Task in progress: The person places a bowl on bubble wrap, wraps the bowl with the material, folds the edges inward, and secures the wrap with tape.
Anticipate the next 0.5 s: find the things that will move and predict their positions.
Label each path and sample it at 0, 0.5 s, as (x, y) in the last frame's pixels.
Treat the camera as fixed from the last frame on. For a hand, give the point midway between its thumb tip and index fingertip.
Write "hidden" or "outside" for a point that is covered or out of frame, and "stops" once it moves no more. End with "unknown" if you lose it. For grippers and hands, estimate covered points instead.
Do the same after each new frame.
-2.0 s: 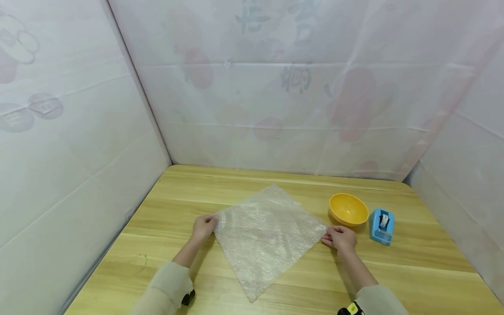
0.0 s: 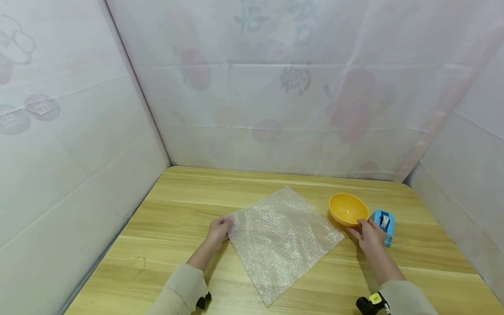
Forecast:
yellow plastic bowl: (348, 210) (324, 207)
right hand: (371, 220) (346, 216)

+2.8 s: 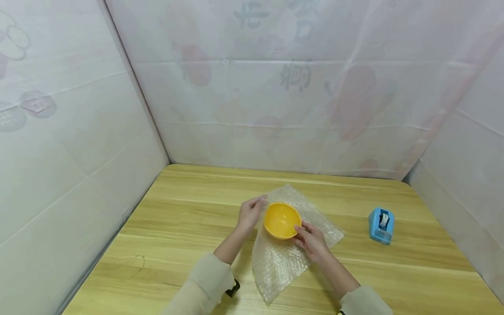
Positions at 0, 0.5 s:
left hand: (268, 200) (277, 221)

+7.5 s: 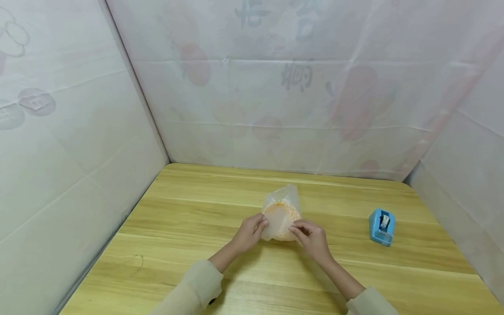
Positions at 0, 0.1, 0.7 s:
left hand: (271, 228) (271, 225) (270, 212)

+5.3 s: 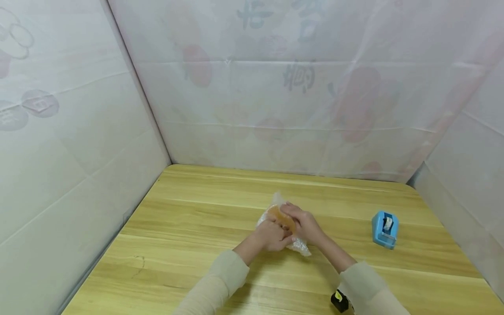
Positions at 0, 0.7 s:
right hand: (290, 214) (286, 225)

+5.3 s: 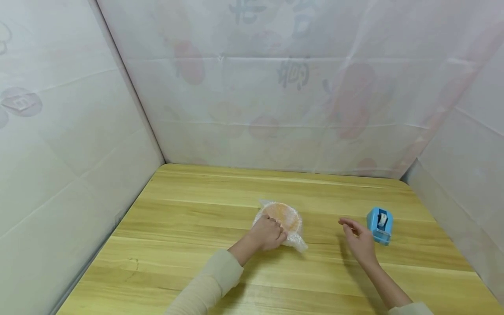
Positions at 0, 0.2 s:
right hand: (349, 223) (362, 230)

